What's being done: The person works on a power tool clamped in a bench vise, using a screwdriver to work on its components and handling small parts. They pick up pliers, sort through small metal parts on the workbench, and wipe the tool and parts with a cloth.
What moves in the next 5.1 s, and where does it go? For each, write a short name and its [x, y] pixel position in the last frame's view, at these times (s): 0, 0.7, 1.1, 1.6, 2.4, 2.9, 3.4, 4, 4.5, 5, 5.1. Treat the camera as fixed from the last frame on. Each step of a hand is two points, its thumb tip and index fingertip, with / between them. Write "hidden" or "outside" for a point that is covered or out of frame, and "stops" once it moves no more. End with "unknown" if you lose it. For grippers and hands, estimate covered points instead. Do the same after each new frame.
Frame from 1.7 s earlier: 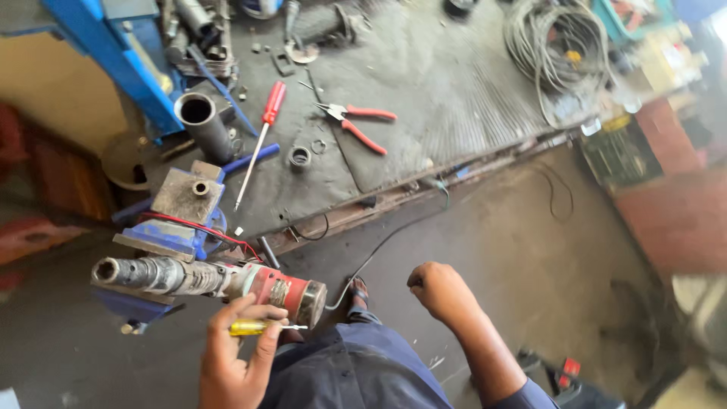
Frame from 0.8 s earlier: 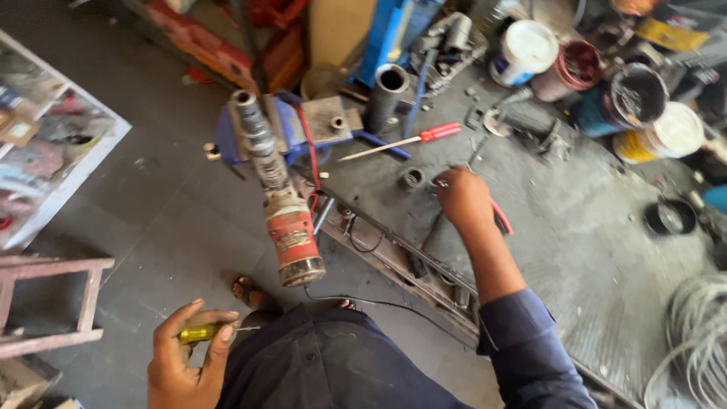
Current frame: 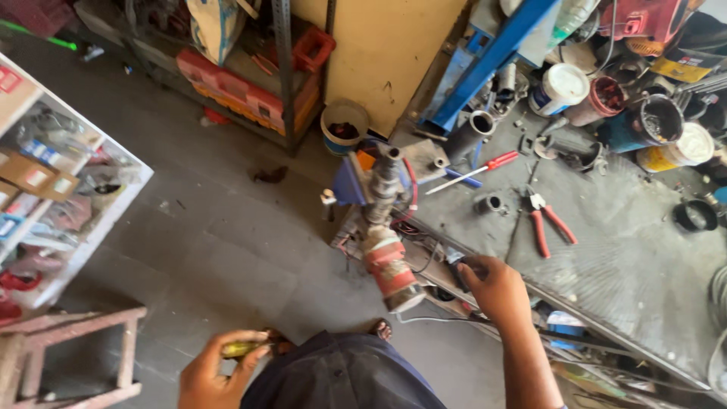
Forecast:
yellow-handled screwdriver: [242, 348] [303, 226] [329, 156] [378, 127] [362, 156] [357, 145] [372, 160] [331, 98] [320, 132] [295, 129] [293, 131]
left hand: [261, 349]/[250, 336] [318, 230]/[315, 215] [338, 166]/[325, 137] [383, 149]/[393, 103] [378, 174]/[375, 157] [364, 161]/[355, 128] [375, 179]/[364, 158] [329, 99]/[311, 70] [322, 132]/[315, 116] [293, 127]/[288, 115] [292, 129]/[286, 117]
right hand: [462, 270]/[470, 265] [451, 213]/[433, 199] [426, 140]/[391, 153] [411, 138]/[382, 156] [387, 134]/[373, 155] [402, 133]/[386, 151] [401, 127]/[386, 151] [387, 130]/[385, 160] [431, 133]/[421, 157] [496, 212]/[493, 233] [433, 280]/[442, 296]

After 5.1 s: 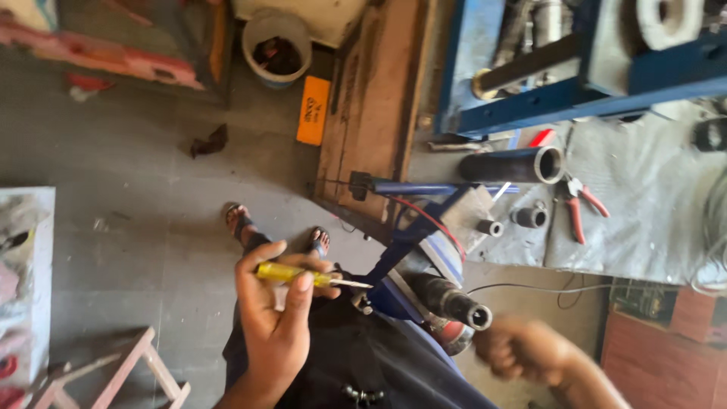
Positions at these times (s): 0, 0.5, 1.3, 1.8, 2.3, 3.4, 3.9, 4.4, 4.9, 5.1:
yellow-handled screwdriver: [304, 276] [301, 292] [295, 305] [298, 311] [325, 319] [363, 310] [179, 218] [172, 172] [286, 348] outside
left hand: [304, 278]/[280, 247] [299, 290]/[272, 258] [293, 298]/[264, 273] [298, 308]/[267, 279] [327, 319]/[299, 292] [366, 315]/[343, 293] [191, 225]/[117, 160] [185, 165]/[180, 129] [298, 365]/[304, 341] outside
right hand: [489, 328]/[504, 346] [558, 215]/[571, 243] [692, 186]/[625, 176] [704, 209]/[644, 159] [672, 287]/[632, 224] [474, 273]/[488, 264] [474, 337]/[487, 339] [376, 397]/[394, 388] outside outside

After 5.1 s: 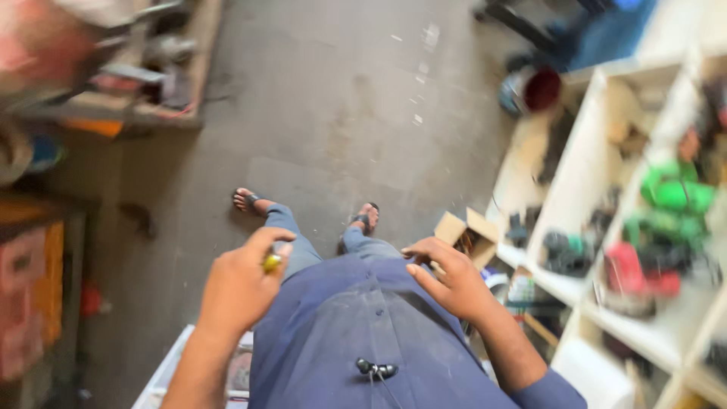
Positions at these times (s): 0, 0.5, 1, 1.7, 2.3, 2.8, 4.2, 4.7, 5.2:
yellow-handled screwdriver: [274, 260] [458, 230] [552, 144] hidden hidden hidden hidden [472, 27] outside
left hand: [288, 251]/[287, 233] [465, 230]/[464, 218] [547, 149]/[562, 131] [531, 187]/[534, 180] [545, 174]/[550, 171] [534, 173]/[540, 170] [565, 109]/[574, 66] [492, 21]/outside outside
right hand: [412, 271]/[409, 255] [538, 219]/[535, 206] [552, 161]/[540, 157] [532, 166]/[513, 168] [514, 208]/[499, 206] [518, 200]/[499, 202] [611, 18]/[551, 28] outside outside

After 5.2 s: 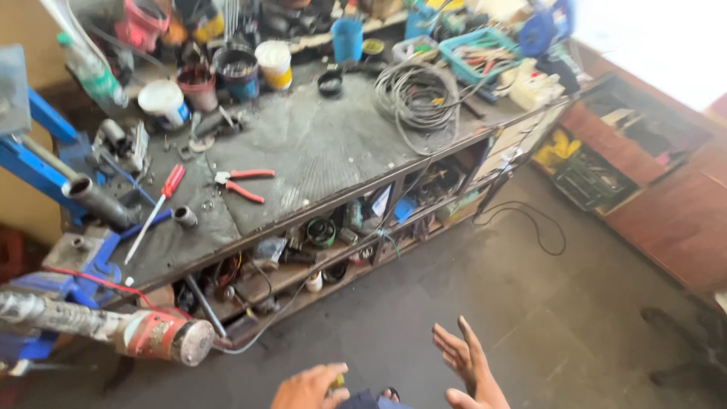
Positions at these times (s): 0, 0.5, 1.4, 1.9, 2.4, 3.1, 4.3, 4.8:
yellow-handled screwdriver: [337, 382] [321, 237] [356, 136] hidden hidden hidden hidden [355, 138]
dark navy cloth: hidden hidden hidden [557, 47] [557, 57] hidden hidden [373, 130]
orange cylindrical piece: hidden hidden hidden hidden hidden [567, 76] [608, 97] [481, 15]
left hand: [350, 391]/[351, 359] [321, 243]/[321, 228] [362, 136]/[367, 122] unknown
right hand: [451, 385]/[462, 312] [426, 246]/[434, 209] [422, 120]/[418, 101] [558, 43]/[568, 40] [569, 42]/[582, 44] [580, 27]/[606, 18] [620, 49]/[629, 57] [522, 5]/outside

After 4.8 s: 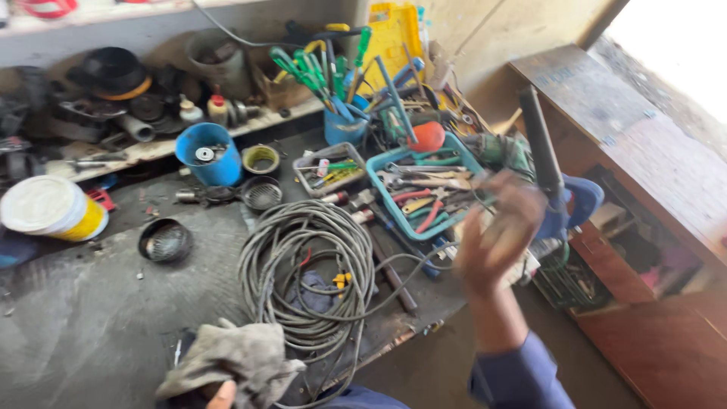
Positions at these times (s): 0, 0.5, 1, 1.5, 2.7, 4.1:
dark navy cloth: [189, 392] [245, 381] [202, 345] [209, 381] outside outside
grey rag: [236, 361] [304, 375] [331, 304] [298, 332] [295, 340] [295, 340]
orange cylindrical piece: [427, 137] [423, 165] [423, 165] [423, 165] [423, 165] hidden
left hand: [239, 343]/[231, 302] [280, 397]/[283, 357] [226, 362]/[215, 354] [197, 373]/[221, 357] outside outside
right hand: [473, 208]/[502, 195] outside/[301, 366] [351, 307]/[343, 292] [305, 322]/[304, 321] [226, 386]/[217, 379] outside

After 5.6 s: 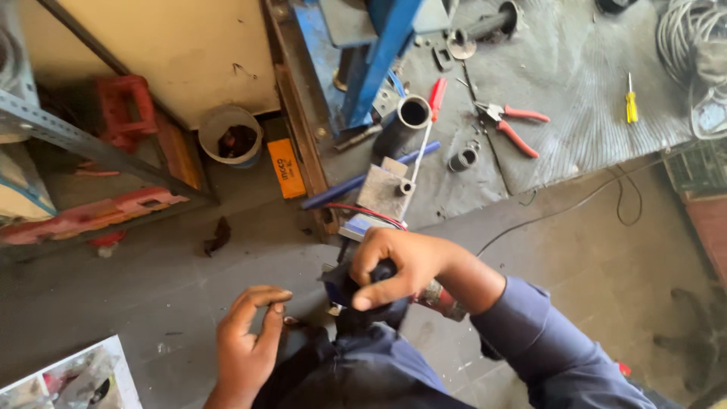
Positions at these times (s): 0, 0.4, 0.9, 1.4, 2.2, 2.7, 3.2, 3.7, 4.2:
dark navy cloth: [366, 295] [350, 280] [357, 291] [373, 283] [302, 206] [396, 268] [394, 270] [393, 272] [391, 283]
left hand: [280, 302]/[285, 296] [315, 283]/[319, 281] [320, 265]/[323, 262] [368, 294]/[360, 203] [302, 205]/[276, 212] [409, 290]/[416, 270] [391, 256]/[382, 246] [399, 276]/[394, 251] [409, 272]/[401, 271]
right hand: [358, 302]/[386, 288] [346, 242]/[367, 253] [350, 254]/[362, 275] [401, 187]/[402, 179] [455, 270]/[470, 258] [439, 268]/[445, 255] [423, 290]/[427, 269] [404, 296]/[408, 270] [399, 276]/[400, 263]

